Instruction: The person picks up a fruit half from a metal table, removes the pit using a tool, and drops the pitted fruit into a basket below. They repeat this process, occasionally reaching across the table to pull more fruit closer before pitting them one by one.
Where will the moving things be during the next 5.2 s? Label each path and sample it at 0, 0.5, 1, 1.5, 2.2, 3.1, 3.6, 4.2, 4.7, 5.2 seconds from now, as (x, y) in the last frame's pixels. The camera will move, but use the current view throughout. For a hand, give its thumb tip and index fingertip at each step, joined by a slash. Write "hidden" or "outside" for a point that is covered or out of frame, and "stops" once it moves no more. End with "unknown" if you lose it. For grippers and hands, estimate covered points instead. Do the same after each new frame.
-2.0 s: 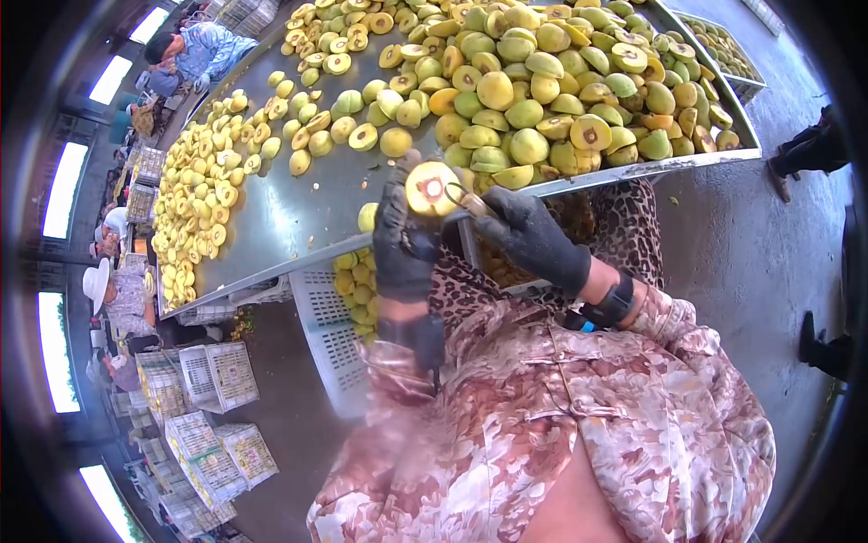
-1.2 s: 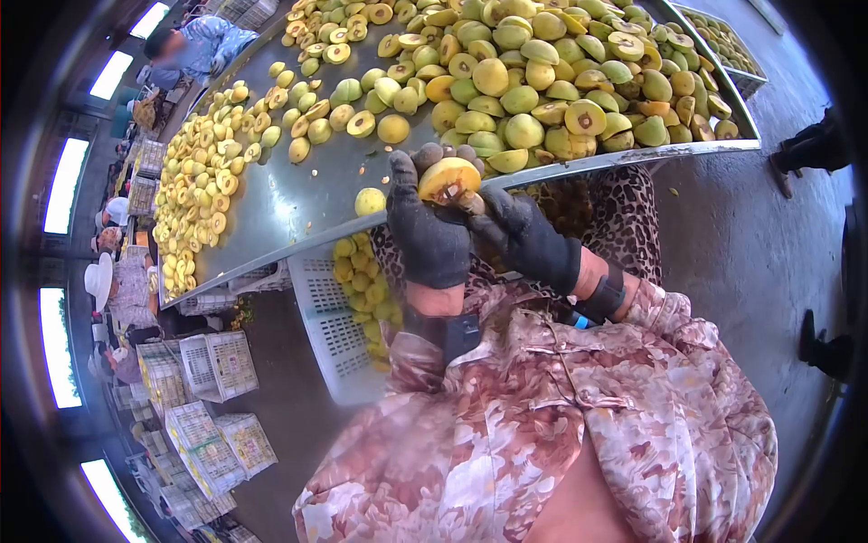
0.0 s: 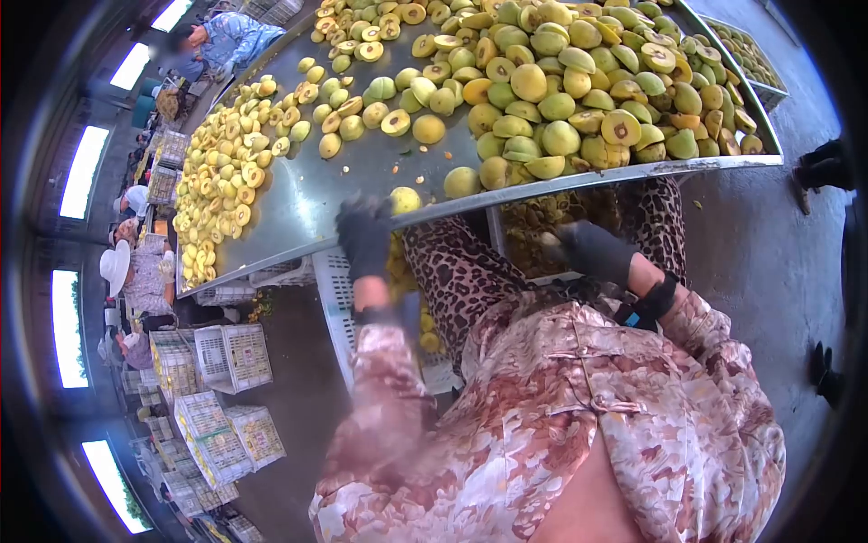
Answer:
pitting tool with metal loop: (549, 242) (500, 195) (509, 207) (521, 215) (532, 258) (528, 199) (535, 231) (530, 214) (519, 238) (556, 226)
small yellow-green peach half: (404, 201) (463, 184) (489, 195) (510, 193) (398, 246) hidden hidden hidden hidden hidden
yellow-green peach half: (461, 183) (461, 183) (461, 183) (461, 183) (461, 183) (490, 188) (507, 233) (507, 202) (508, 213) hidden
left hand: (385, 203)/(374, 200) (434, 180)/(455, 157) (447, 178)/(482, 164) (474, 166)/(504, 160) (351, 225)/(393, 221) (461, 152)/(503, 155) (485, 184)/(516, 200) (458, 174)/(504, 171) (476, 168)/(518, 190) (442, 188)/(430, 181)
right hand: (550, 247)/(552, 244) (498, 210)/(499, 207) (507, 228)/(504, 201) (516, 231)/(501, 211) (533, 282)/(525, 289) (529, 214)/(532, 209) (544, 244)/(550, 235) (524, 227)/(520, 235) (513, 256)/(492, 230) (554, 243)/(557, 241)

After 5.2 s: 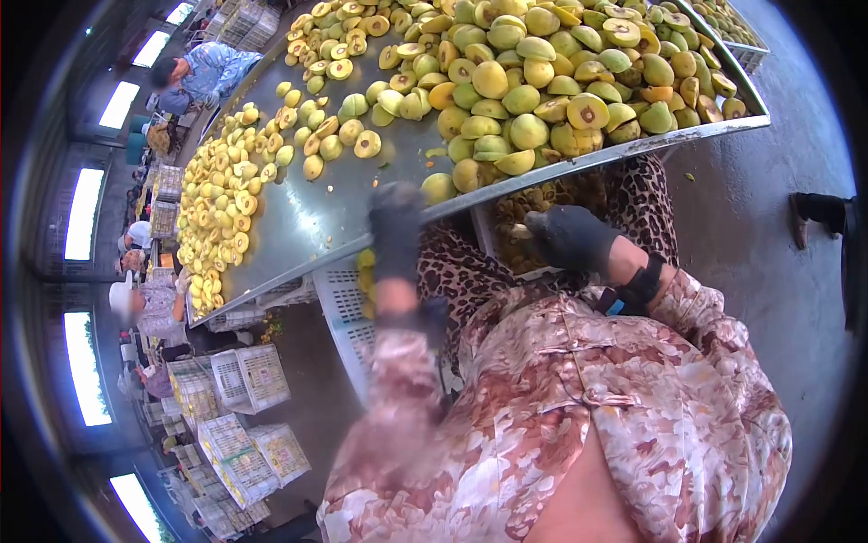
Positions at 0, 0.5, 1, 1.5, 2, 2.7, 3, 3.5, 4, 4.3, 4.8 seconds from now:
pitting tool with metal loop: (532, 221) (496, 210) (501, 207) (498, 185) (496, 183) (504, 181) (502, 211) (540, 230) (538, 235) (530, 97) outside
greenish peach half: (437, 189) (426, 189) (463, 186) (471, 172) (474, 169) (498, 153) (489, 185) (549, 204) (533, 200) hidden hidden
left hand: (417, 197)/(406, 191) (393, 183)/(425, 171) (416, 180)/(451, 162) (432, 166)/(457, 139) (435, 163)/(461, 137) (466, 113)/(497, 123) (437, 144)/(485, 145) (501, 160)/(539, 170) (466, 153)/(527, 176) (330, 248)/(336, 241) (443, 16)/(436, 1)
right hand: (531, 239)/(535, 236) (497, 228)/(499, 225) (497, 213)/(496, 210) (495, 213)/(491, 203) (497, 201)/(484, 181) (478, 188)/(470, 176) (478, 225)/(464, 208) (513, 259)/(490, 231) (522, 262)/(495, 237) (580, 254)/(580, 247) (505, 1)/outside

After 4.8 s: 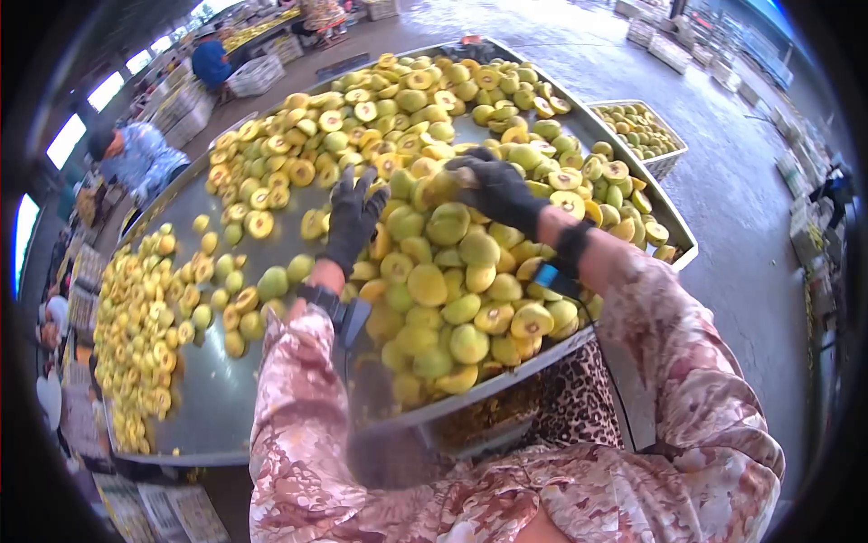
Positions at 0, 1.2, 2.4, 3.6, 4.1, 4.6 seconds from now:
pitting tool with metal loop: (461, 176) (392, 301) (472, 431) (457, 455) (463, 483) (466, 436)
yellow peach half: hidden hidden (460, 436) (442, 446) (467, 491) hidden
large pale-faced peach half: hidden (332, 290) (431, 359) stops
left hand: (379, 192)/(372, 170) (342, 318)/(324, 290) (441, 445)/(445, 408) (386, 439)/(424, 428) (437, 470)/(458, 475) (280, 433)/(260, 428)
right hand: (456, 192)/(447, 165) (394, 317)/(395, 294) (468, 449)/(463, 437) (447, 466)/(438, 455) (444, 499)/(423, 482) (473, 447)/(477, 444)

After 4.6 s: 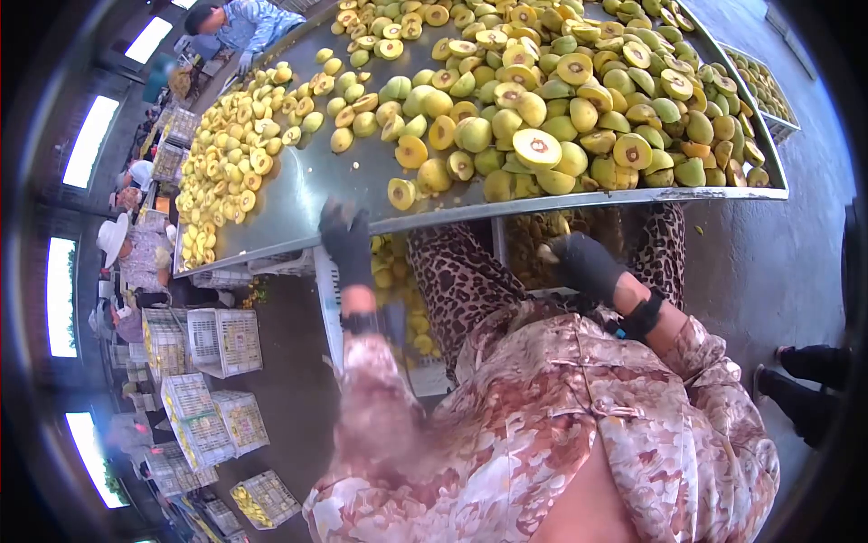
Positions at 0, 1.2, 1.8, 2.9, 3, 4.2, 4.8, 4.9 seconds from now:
pitting tool with metal loop: (547, 252) (532, 204) (542, 246) (504, 192) (520, 197) (549, 229) (505, 194) (517, 190)
small yellow peach half: (401, 193) (519, 191) (525, 210) hidden hidden hidden hidden hidden
orange-yellow peach half: (411, 152) (411, 152) (411, 152) (485, 170) (504, 176) hidden hidden hidden
golden peach half: (442, 132) (442, 132) (442, 132) (442, 132) (442, 132) (438, 140) (485, 180) (495, 175)
left hand: (364, 210)/(346, 203) (525, 204)/(513, 167) (532, 192)/(526, 182) (471, 176)/(479, 147) (501, 189)/(495, 152) (439, 144)/(429, 125) (445, 178)/(468, 153) (492, 182)/(482, 150)
right hand: (550, 267)/(554, 267) (520, 216)/(517, 215) (524, 272)/(509, 250) (502, 207)/(502, 201) (521, 218)/(521, 203) (545, 239)/(546, 241) (504, 213)/(500, 196) (516, 210)/(510, 191)

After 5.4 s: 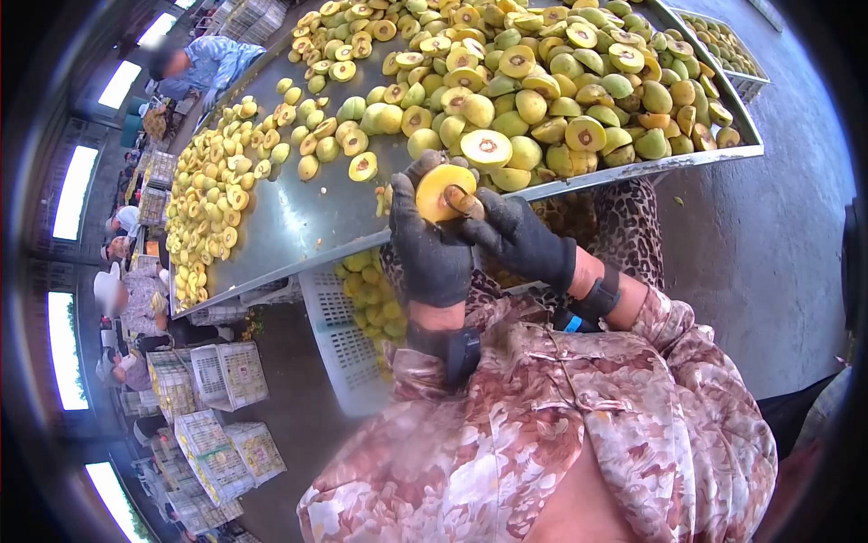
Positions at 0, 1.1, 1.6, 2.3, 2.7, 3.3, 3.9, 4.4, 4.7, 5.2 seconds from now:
pitting tool with metal loop: (464, 202) (485, 244) (460, 235) (506, 231) (482, 176) (506, 209) (518, 216) (548, 233) (530, 265) (526, 240)
golden peach half: (445, 193) (467, 242) (444, 217) hidden hidden hidden hidden hidden hidden hidden
yellow peach half: (393, 193) (393, 193) (393, 193) (393, 193) (414, 179) (480, 197) (505, 213) (568, 213) (538, 251) hidden
left hand: (396, 187)/(432, 158) (425, 205)/(468, 213) (388, 211)/(425, 192) (350, 176)/(332, 174) (418, 173)/(411, 151) (437, 188)/(473, 162) (500, 207)/(497, 172) (543, 180)/(568, 184) (518, 212)/(534, 222) (408, 172)/(399, 163)
right hand: (463, 227)/(457, 213) (493, 263)/(498, 255) (457, 253)/(446, 244) (507, 244)/(516, 234) (468, 191)/(471, 199) (506, 224)/(498, 212) (505, 230)/(493, 204) (528, 249)/(524, 237) (507, 283)/(494, 251) (525, 244)/(539, 251)

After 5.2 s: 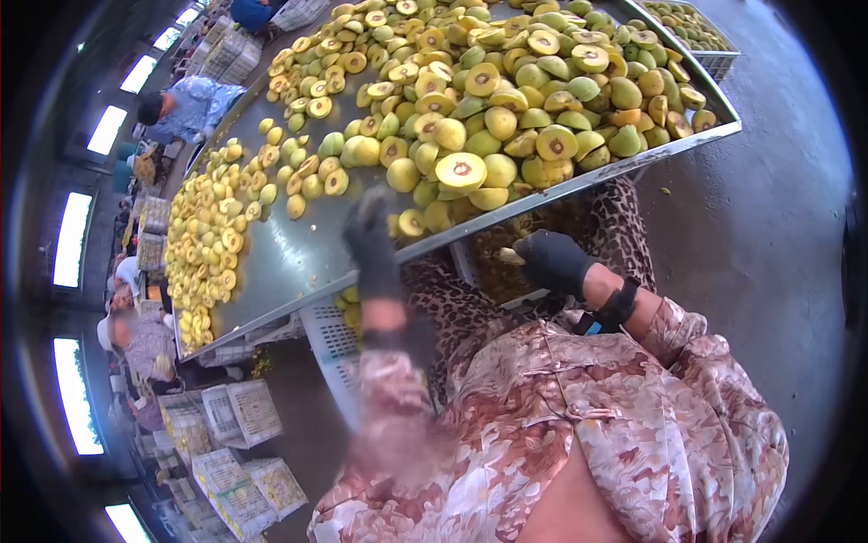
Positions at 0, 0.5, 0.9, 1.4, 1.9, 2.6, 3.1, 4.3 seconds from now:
pitting tool with metal loop: (510, 255) (484, 224) (486, 214) (478, 217) (482, 221) (482, 233) (481, 265) (454, 233)
large pale-faced peach half: (461, 170) (449, 202) (462, 210) (458, 204) (466, 201) (466, 210) (433, 221) hidden
golden peach half: (392, 225) (392, 225) (392, 225) (392, 225) (392, 225) (392, 225) (392, 225) (421, 231)
left hand: (387, 204)/(379, 196) (452, 196)/(435, 188) (420, 206)/(444, 184) (418, 202)/(441, 178) (419, 197)/(455, 171) (397, 185)/(457, 174) (412, 216)/(441, 206) (377, 222)/(423, 201)
right hand: (509, 259)/(524, 264) (487, 240)/(483, 229) (480, 231)/(481, 225) (468, 230)/(469, 236) (473, 235)/(463, 232) (473, 245)/(453, 246) (473, 284)/(442, 286) (446, 253)/(449, 254)

